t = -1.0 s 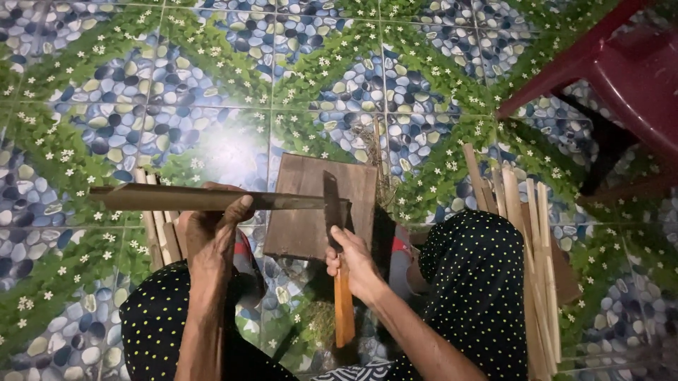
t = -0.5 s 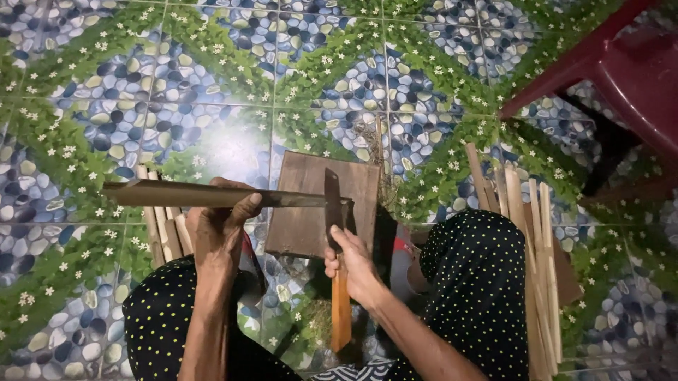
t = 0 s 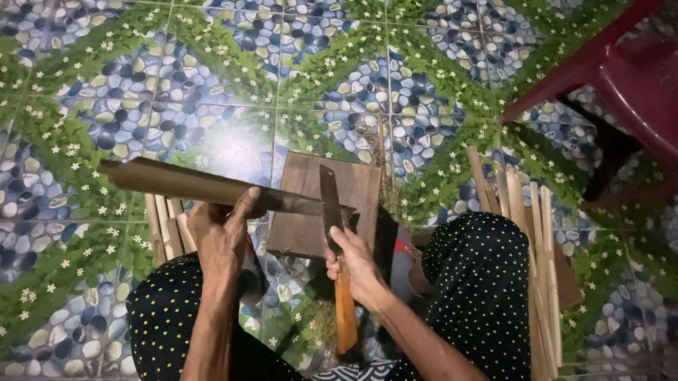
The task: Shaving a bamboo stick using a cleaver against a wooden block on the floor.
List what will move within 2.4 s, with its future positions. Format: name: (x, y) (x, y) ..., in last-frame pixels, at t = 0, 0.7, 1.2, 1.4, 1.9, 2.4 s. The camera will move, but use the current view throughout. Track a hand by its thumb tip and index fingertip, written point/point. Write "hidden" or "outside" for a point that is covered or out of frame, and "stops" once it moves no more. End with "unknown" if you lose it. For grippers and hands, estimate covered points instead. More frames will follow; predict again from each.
cleaver with orange wooden handle: (338, 258) (346, 259) (318, 263) (332, 263) (321, 265) (343, 264)
left hand: (262, 190)/(256, 197) (256, 202)/(247, 181) (263, 196)/(253, 190) (263, 197)/(253, 187) (264, 195)/(252, 186) (266, 199)/(251, 181)
right hand: (331, 229)/(327, 238) (345, 232)/(342, 240) (310, 240)/(306, 239) (325, 234)/(324, 246) (314, 240)/(311, 250) (343, 234)/(338, 243)

